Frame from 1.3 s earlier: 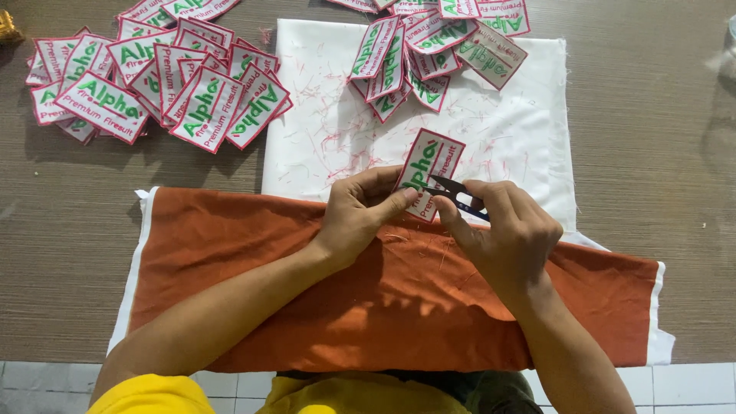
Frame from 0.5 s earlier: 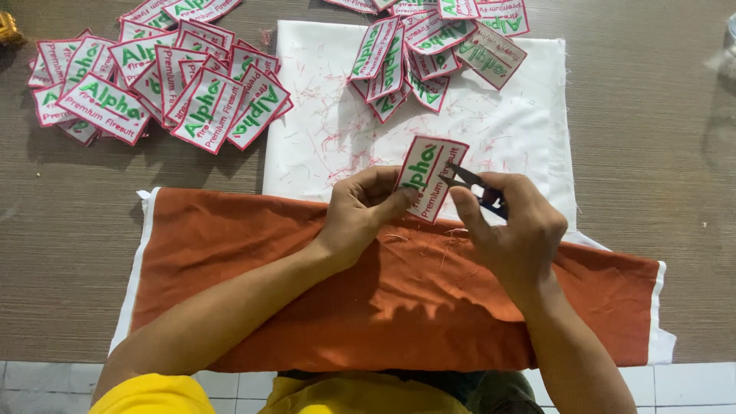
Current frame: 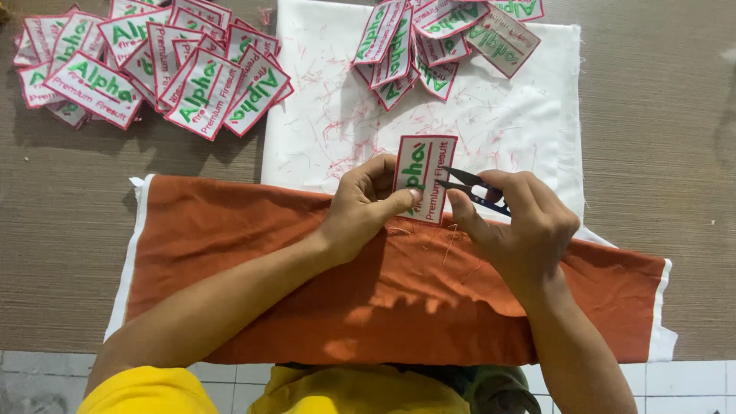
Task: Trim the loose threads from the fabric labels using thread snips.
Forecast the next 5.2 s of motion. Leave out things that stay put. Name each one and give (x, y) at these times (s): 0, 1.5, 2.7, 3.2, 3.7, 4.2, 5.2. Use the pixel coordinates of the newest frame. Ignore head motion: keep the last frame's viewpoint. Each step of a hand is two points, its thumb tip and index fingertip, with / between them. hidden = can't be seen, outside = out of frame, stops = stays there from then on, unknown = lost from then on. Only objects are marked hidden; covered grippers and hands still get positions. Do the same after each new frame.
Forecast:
black thread snips: (476, 190) (481, 202) (483, 194) (483, 218) (505, 193) (498, 188) (463, 183)
red-bordered Alpha fabric label: (423, 178) (426, 179) (431, 189) (443, 200) (438, 188) (443, 173) (440, 161)
left hand: (422, 195)/(422, 170) (427, 194)/(426, 153) (424, 197)/(432, 184) (427, 205)/(442, 196) (429, 198)/(442, 184) (440, 219)/(441, 173) (408, 194)/(421, 180)
right hand: (452, 189)/(483, 176) (450, 195)/(474, 193) (461, 198)/(482, 182) (438, 203)/(465, 184) (444, 206)/(465, 189) (458, 177)/(453, 183) (456, 194)/(472, 167)

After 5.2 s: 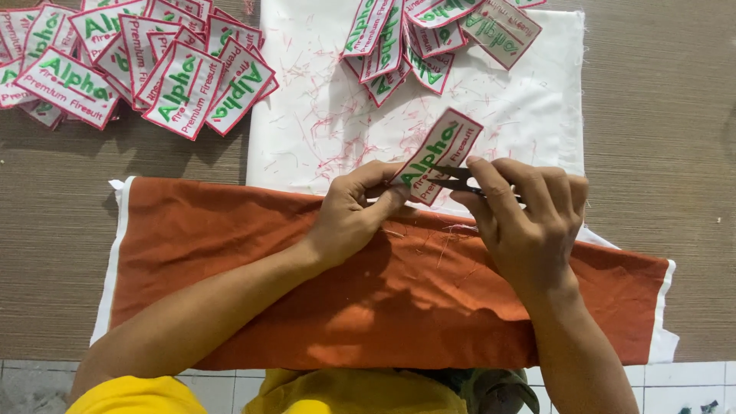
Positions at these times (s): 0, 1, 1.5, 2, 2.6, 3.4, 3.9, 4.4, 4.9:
black thread snips: (462, 179) (454, 192) (454, 203) (453, 209) (499, 197) (461, 200) (506, 177) (532, 182) (496, 179)
red-bordered Alpha fabric label: (438, 156) (448, 168) (449, 180) (444, 172) (450, 177) (436, 173) (438, 169) (446, 182) (420, 202)
left hand: (405, 190)/(418, 176) (406, 184)/(419, 181) (409, 183)/(418, 179) (407, 176)/(414, 180) (420, 193)/(428, 183) (415, 198)/(424, 181) (418, 196)/(427, 181) (425, 199)/(431, 192) (421, 196)/(423, 179)
right hand: (455, 191)/(471, 163) (438, 197)/(461, 175) (435, 213)/(461, 197) (435, 210)/(456, 206) (452, 184)/(452, 186) (442, 198)/(465, 193) (521, 185)/(491, 181) (487, 183)/(491, 163) (492, 177)/(484, 172)

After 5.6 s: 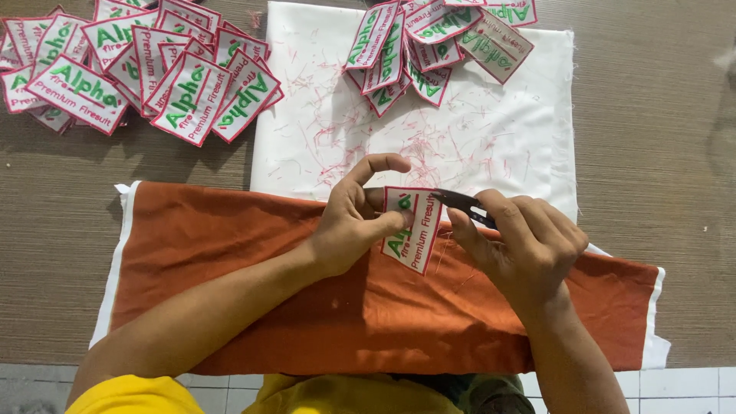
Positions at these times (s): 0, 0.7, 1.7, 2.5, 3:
black thread snips: (467, 206) (473, 211) (475, 211) (535, 182) (486, 193)
red-bordered Alpha fabric label: (411, 228) (409, 227) (247, 98) stops
red-bordered Alpha fabric label: (371, 36) (371, 36) (371, 36) (465, 175) (427, 205)
left hand: (410, 222)/(409, 170) (406, 219)/(408, 158) (362, 106)/(368, 67) (461, 274)/(471, 270) (428, 192)/(429, 180)
right hand: (454, 207)/(480, 202) (451, 213)/(482, 202) (453, 196)/(464, 216) (487, 168)/(496, 192) (445, 186)/(449, 191)

